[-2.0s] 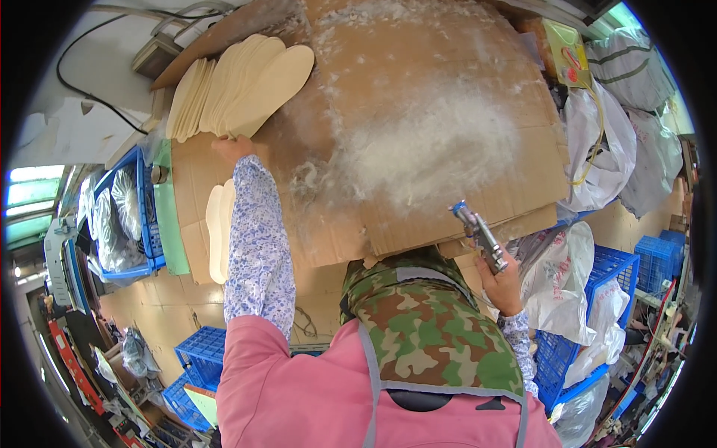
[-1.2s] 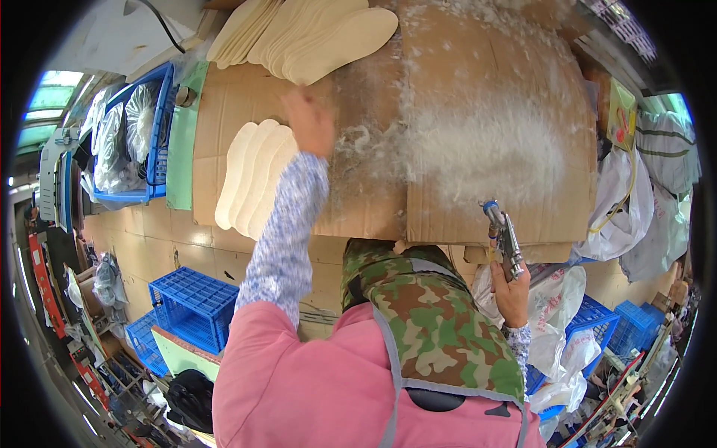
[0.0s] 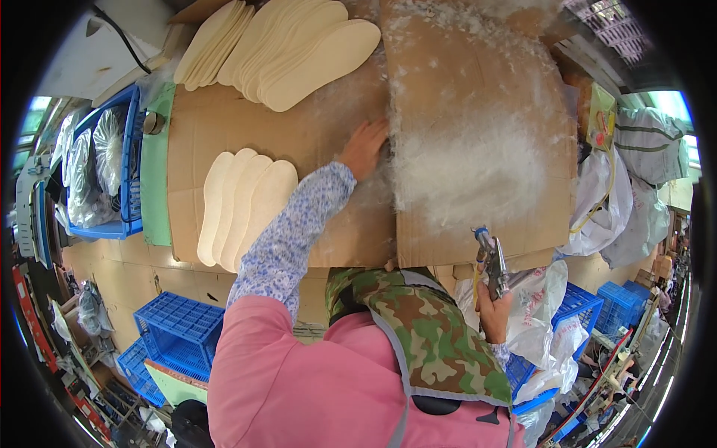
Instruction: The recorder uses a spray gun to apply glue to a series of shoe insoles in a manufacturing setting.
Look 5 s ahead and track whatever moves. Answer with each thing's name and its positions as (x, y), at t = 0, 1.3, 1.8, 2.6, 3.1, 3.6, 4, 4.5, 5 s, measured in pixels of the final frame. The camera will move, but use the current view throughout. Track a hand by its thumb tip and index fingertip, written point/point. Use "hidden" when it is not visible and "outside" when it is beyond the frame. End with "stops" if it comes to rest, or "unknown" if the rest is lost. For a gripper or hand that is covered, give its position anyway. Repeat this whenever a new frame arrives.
metal spray gun with blue nozzle: (492, 261) (491, 243) (490, 242) (498, 251) (495, 261) (497, 258) (491, 247) (491, 252) (489, 259)
left hand: (374, 149)/(390, 126) (382, 196)/(389, 181) (365, 179)/(372, 166) (396, 32)/(405, 14) outside (441, 33)/(437, 33) (377, 202)/(376, 187) (332, 131)/(338, 135) (463, 55)/(471, 52)
right hand: (480, 286)/(484, 275) (484, 269)/(483, 255) (483, 265)/(484, 254) (490, 273)/(495, 261) (487, 283)/(498, 266) (488, 280)/(497, 262) (487, 271)/(492, 254) (485, 275)/(489, 260) (481, 285)/(487, 269)

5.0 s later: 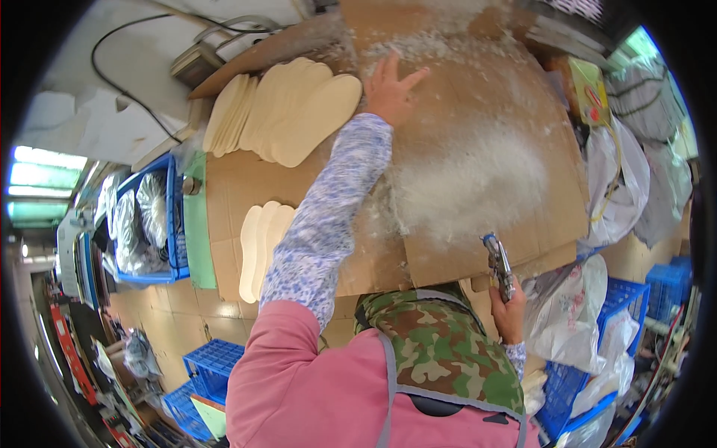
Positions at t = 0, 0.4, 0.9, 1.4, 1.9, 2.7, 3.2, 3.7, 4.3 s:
metal spray gun with blue nozzle: (499, 265) (494, 261) (504, 260) (524, 246) (520, 245) (542, 265) (495, 269) (471, 261) (507, 231)
beige shoe insole: (318, 119) (318, 119) (318, 119) (318, 119) (323, 117) (409, 127) (465, 200) stops
left hand: (416, 84)/(425, 78) (378, 123)/(384, 125) (402, 134)/(400, 104) (393, 126)/(392, 112) (286, 161)/(277, 156) (373, 140)/(368, 134) (415, 230)/(411, 221) (415, 236)/(411, 224) (416, 236)/(416, 222)
right hand: (495, 292)/(499, 275) (493, 285)/(496, 266) (502, 280)/(506, 264) (515, 272)/(520, 265) (510, 271)/(512, 263) (530, 287)/(531, 273) (500, 294)/(503, 271) (479, 283)/(479, 264) (511, 252)/(513, 238)

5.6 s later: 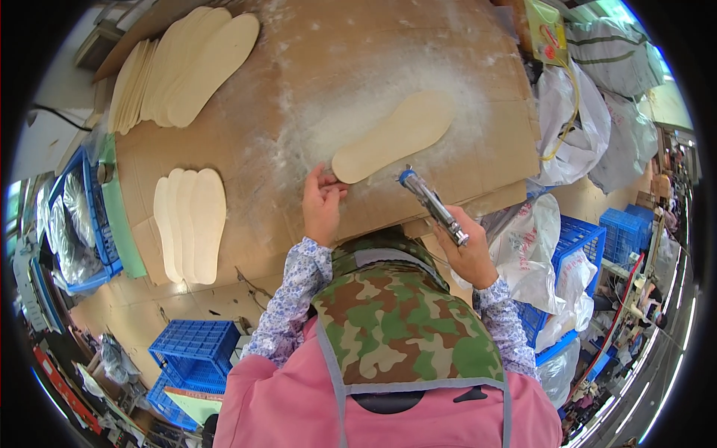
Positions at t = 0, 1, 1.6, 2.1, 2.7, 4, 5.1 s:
metal spray gun with blue nozzle: (432, 205) (506, 171) (445, 168) (478, 197) (488, 205) (436, 200) (502, 181)
beige shoe insole: (393, 137) (342, 167) (213, 230) (222, 223) stops
beige shoe insole: (214, 69) (214, 69) (214, 69) (212, 66) (211, 49) (427, 143) (434, 143)
left hand: (331, 187)/(322, 165) (298, 207)/(285, 179) (217, 290)/(204, 284) (187, 117)/(174, 113) (175, 75)/(165, 71) (356, 177)/(351, 157) (348, 183)/(353, 165)
right hand: (438, 230)/(440, 213) (492, 198)/(492, 182) (443, 196)/(441, 181) (465, 223)/(466, 209) (477, 230)/(480, 216) (441, 226)/(444, 207) (495, 199)/(502, 189)

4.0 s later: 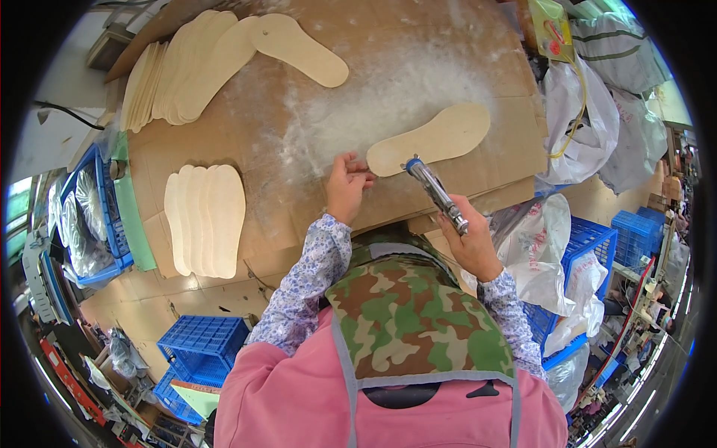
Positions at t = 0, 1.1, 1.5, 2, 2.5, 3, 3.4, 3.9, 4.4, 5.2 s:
metal spray gun with blue nozzle: (437, 195) (506, 176) (478, 198) (425, 223) (507, 182) (503, 194) (453, 179) (456, 190) (471, 202) (430, 169)
beige shoe insole: (429, 139) (434, 138) (432, 139) (431, 139) (435, 139) (383, 150) (229, 227) stops
left hand: (360, 174)/(355, 154) (352, 179)/(357, 161) (354, 179)/(358, 160) (356, 175)/(351, 152) (366, 169)/(364, 151) (324, 189)/(319, 167) (229, 285)/(216, 275) (220, 284)/(220, 278) (228, 161)/(241, 163) (122, 178)/(117, 174)
right hand: (442, 221)/(445, 202) (499, 195)/(506, 185) (475, 220)/(481, 206) (433, 244)/(436, 227) (501, 204)/(507, 190) (497, 220)/(496, 213) (454, 208)/(449, 192) (454, 217)/(452, 200) (463, 229)/(462, 217) (420, 192)/(429, 175)

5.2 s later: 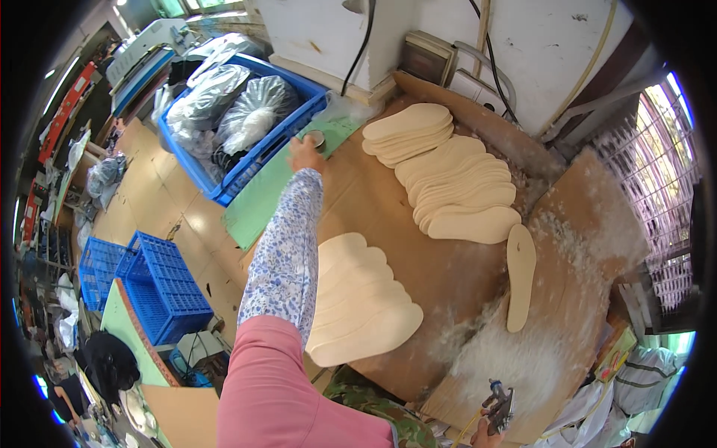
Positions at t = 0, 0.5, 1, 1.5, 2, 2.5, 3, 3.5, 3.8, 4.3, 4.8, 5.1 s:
metal spray gun with blue nozzle: (499, 405) (495, 397) (493, 393) (492, 430) (509, 447) (497, 443) (460, 426) (484, 429) (503, 432) (485, 439) (452, 432) (446, 428)
beige shoe insole: (520, 276) (520, 276) (520, 276) (508, 272) (585, 364) (498, 398) (490, 392) stops
left hand: (311, 154)/(311, 144) (306, 146)/(305, 141) (441, 201)/(440, 207) (490, 236)/(487, 239) (550, 352)/(574, 349) (446, 383)/(460, 368) (436, 367)/(444, 353) (437, 368)/(446, 357) (435, 367)/(444, 358) (436, 369)/(446, 360) (437, 371)/(444, 355) (438, 371)/(446, 354)
right hand: (485, 414)/(492, 406) (475, 412)/(479, 411) (477, 409)/(482, 400) (474, 440)/(480, 434) outside/(500, 447) outside/(491, 447) (451, 441)/(464, 431) (474, 441)/(484, 435) (489, 443)/(500, 438) outside/(484, 445) outside/(457, 438) (438, 447)/(453, 435)

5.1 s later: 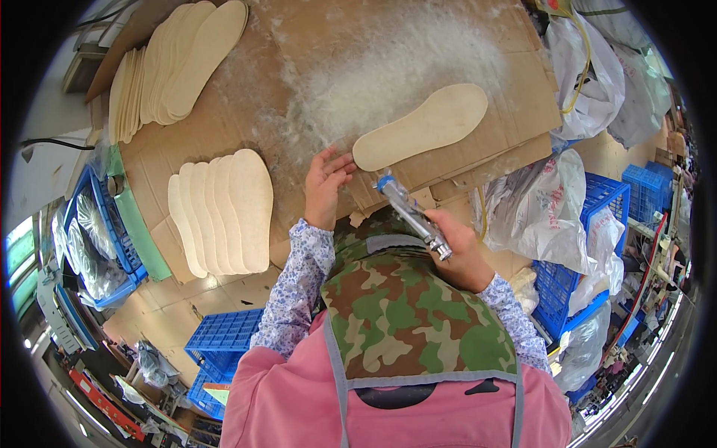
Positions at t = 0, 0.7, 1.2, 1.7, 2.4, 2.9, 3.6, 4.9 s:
metal spray gun with blue nozzle: (412, 215) (527, 146) (500, 126) (482, 136) (504, 163) (511, 170) (426, 160) (504, 137)
beige shoe insole: (421, 128) (415, 134) (259, 218) (266, 204) stops
beige shoe insole: (205, 59) (205, 59) (205, 59) (205, 59) (201, 54) (419, 50) (419, 99) (415, 100)
left hand: (342, 170)/(335, 147) (344, 170)/(342, 150) (262, 278)/(251, 267) (201, 169)/(193, 159) (169, 88)/(157, 83) (334, 88)/(333, 76) (352, 144)/(338, 124) (351, 146)/(340, 123)
right hand: (433, 241)/(427, 215) (520, 173)/(520, 164) (499, 153)/(496, 133) (478, 165)/(476, 148) (498, 189)/(496, 176) (505, 195)/(505, 180) (441, 184)/(438, 162) (505, 158)/(509, 144)

